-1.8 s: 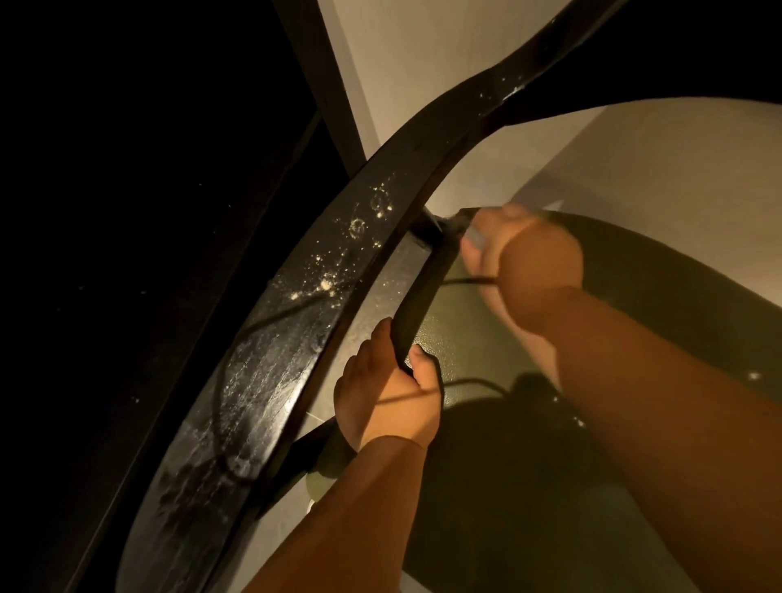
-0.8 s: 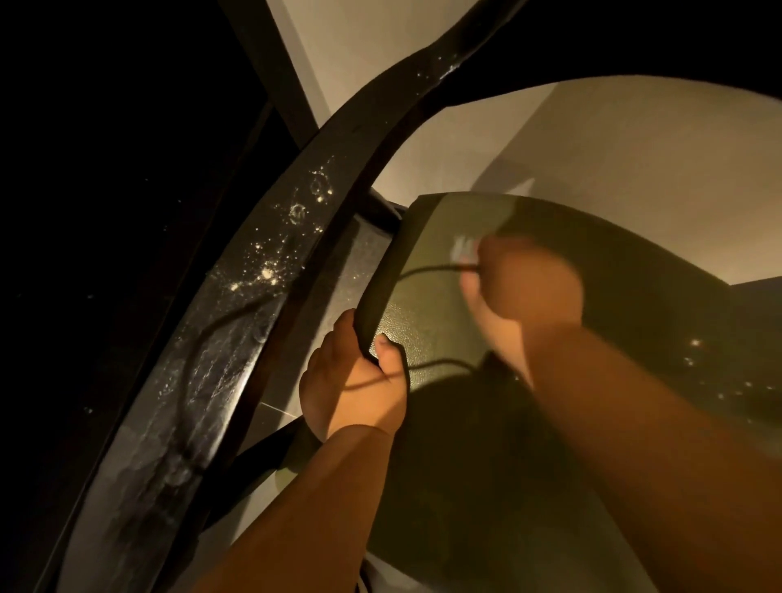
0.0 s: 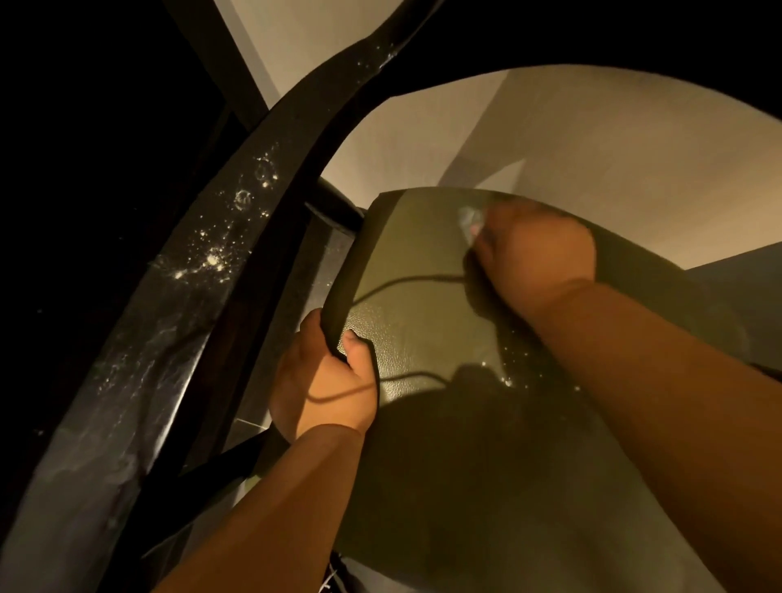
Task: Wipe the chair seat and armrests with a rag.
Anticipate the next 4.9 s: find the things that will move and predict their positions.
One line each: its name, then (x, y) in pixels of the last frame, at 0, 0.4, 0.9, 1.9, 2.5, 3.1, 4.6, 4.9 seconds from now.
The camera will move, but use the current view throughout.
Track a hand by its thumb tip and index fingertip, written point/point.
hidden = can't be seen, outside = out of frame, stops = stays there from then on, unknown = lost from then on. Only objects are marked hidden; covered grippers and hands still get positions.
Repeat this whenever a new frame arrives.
gray cleaning rag: (470, 223) (448, 277) (416, 355) (456, 395) (551, 324) (582, 252) (559, 334) (651, 343)
left hand: (348, 332)/(323, 311) (348, 334)/(324, 313) (348, 334)/(326, 314) (356, 343)/(317, 306) (470, 350)/(465, 288) stops
right hand: (483, 212)/(503, 229) (458, 279)/(474, 288) (422, 372)/(443, 378) (461, 405)/(485, 415) (557, 325)/(569, 333) (592, 254)/(598, 259) (558, 344)/(561, 335) (662, 340)/(664, 353)

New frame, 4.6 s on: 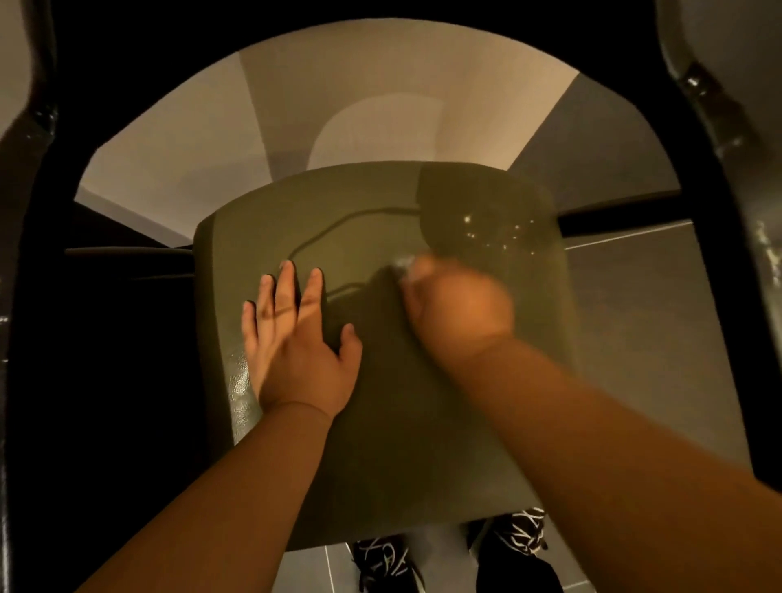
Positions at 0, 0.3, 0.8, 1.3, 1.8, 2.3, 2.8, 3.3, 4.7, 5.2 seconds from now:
gray cleaning rag: (404, 267) (476, 235) (509, 240) (546, 255) (556, 235) (533, 218) (527, 170) (533, 169) (454, 175) (432, 194)
left hand: (344, 324)/(308, 272) (342, 322)/(307, 270) (342, 322)/(306, 269) (399, 302)/(384, 245) (419, 277)/(406, 221) (417, 280)/(404, 223) stops
right hand: (404, 276)/(409, 266) (478, 230)/(492, 237) (512, 233)/(528, 248) (557, 252)/(563, 255) (569, 236)/(572, 237) (530, 225)/(534, 230) (534, 206)/(553, 160) (536, 206)/(537, 194) (462, 211)/(479, 162) (445, 240)/(451, 181)

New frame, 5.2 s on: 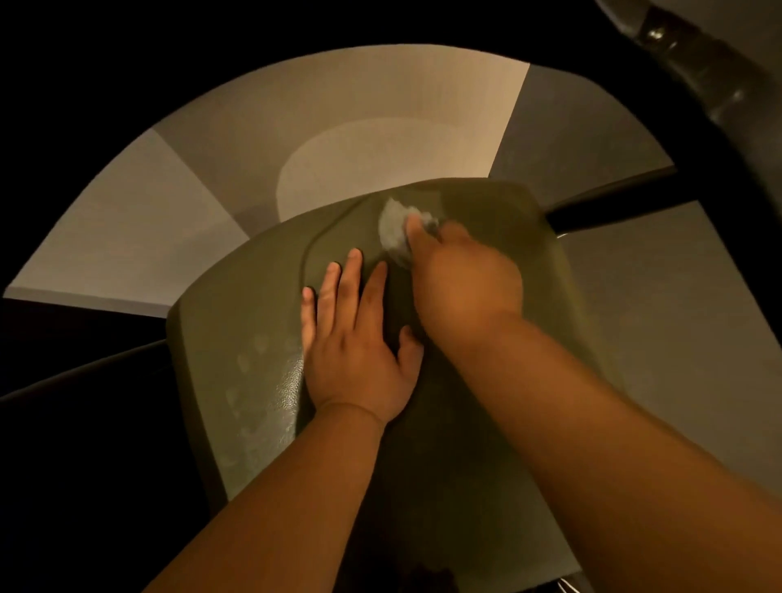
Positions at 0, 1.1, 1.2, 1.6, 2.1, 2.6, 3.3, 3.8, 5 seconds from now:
gray cleaning rag: (398, 226) (539, 236) (555, 257) (578, 292) (621, 356) (618, 438) (585, 522) outside outside
left hand: (401, 327)/(374, 264) (405, 323)/(378, 263) (404, 322)/(378, 262) (404, 323)/(382, 263) (521, 432)/(501, 351) (511, 427)/(498, 351) (451, 559)/(454, 481) outside outside
right hand: (424, 273)/(415, 207) (544, 270)/(551, 243) (559, 309)/(572, 256) (586, 340)/(588, 302) (621, 408)/(614, 371) (608, 507)/(664, 434) (572, 562)/(611, 499) outside outside

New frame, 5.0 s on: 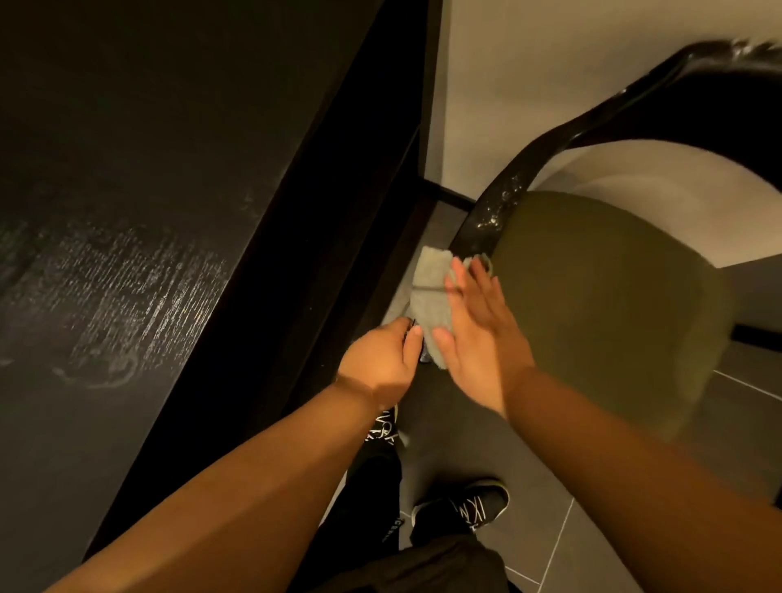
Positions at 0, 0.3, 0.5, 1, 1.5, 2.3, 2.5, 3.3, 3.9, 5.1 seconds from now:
gray cleaning rag: (440, 293) (445, 269) (424, 304) (427, 316) (454, 262) (473, 230) (481, 222) (481, 214) (478, 217) (549, 128)
left hand: (418, 327)/(414, 344) (414, 334)/(416, 341) (409, 336)/(408, 342) (399, 311)/(400, 309) (449, 275)/(442, 281) (448, 278)/(435, 272) (449, 278)/(435, 270) (453, 279)/(435, 274) (450, 279)/(438, 283) (495, 178)/(480, 203)
right hand: (441, 322)/(452, 270) (442, 291)/(434, 255) (420, 340)/(423, 299) (415, 354)/(419, 300) (461, 293)/(460, 247) (478, 255)/(479, 214) (476, 235)/(487, 188) (473, 241)/(491, 191) (480, 234)/(472, 188) (543, 143)/(542, 89)

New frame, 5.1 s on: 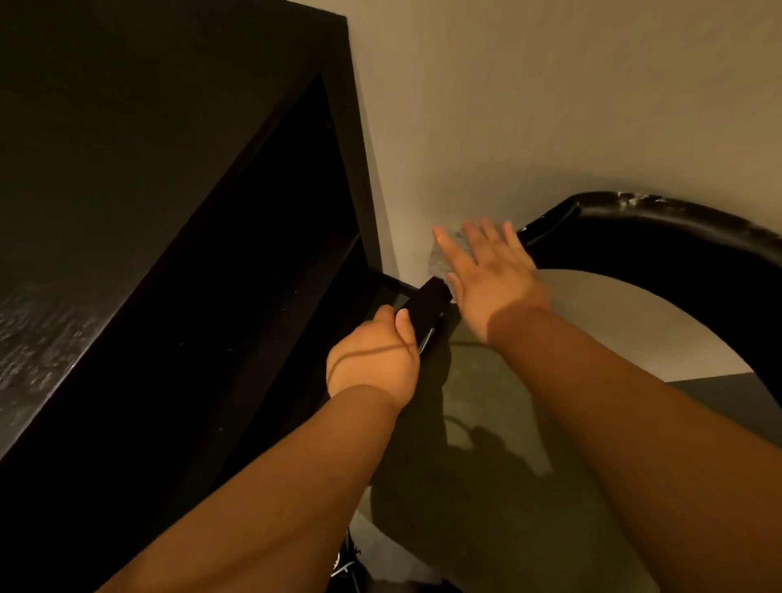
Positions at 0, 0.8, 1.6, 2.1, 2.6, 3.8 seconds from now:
gray cleaning rag: (455, 258) (470, 310) (508, 262) (457, 283) (479, 275) (489, 247)
right hand: (450, 273)/(443, 222) (457, 264)/(477, 260) (541, 254)/(519, 234) (466, 272)/(473, 288) (483, 229)/(464, 298) (513, 228)/(545, 265)

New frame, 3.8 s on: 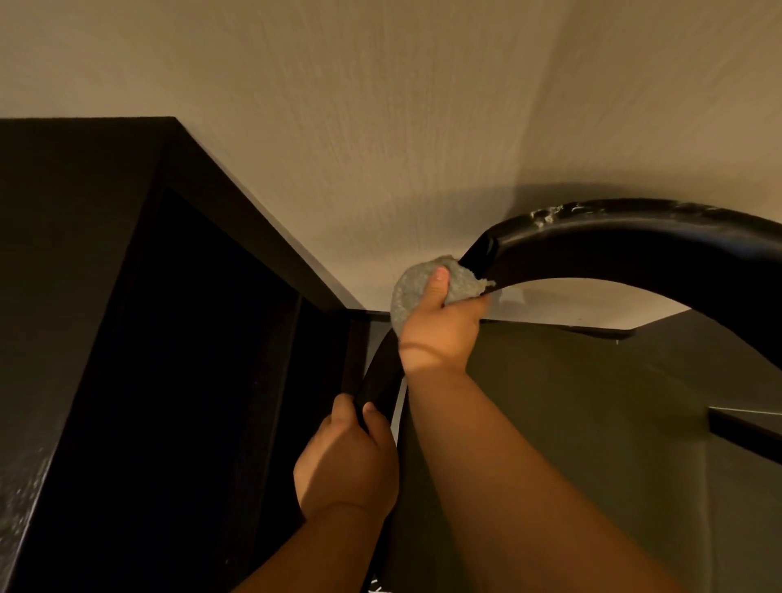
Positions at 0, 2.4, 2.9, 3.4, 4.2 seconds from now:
gray cleaning rag: (428, 289) (513, 245) (527, 241) (542, 237) (561, 245)
left hand: (363, 401)/(358, 407) (367, 403)/(363, 408) (421, 278)/(421, 306) (445, 278)/(422, 308) (445, 282)/(424, 309)
right hand: (443, 267)/(491, 285) (517, 198)/(576, 230) unknown

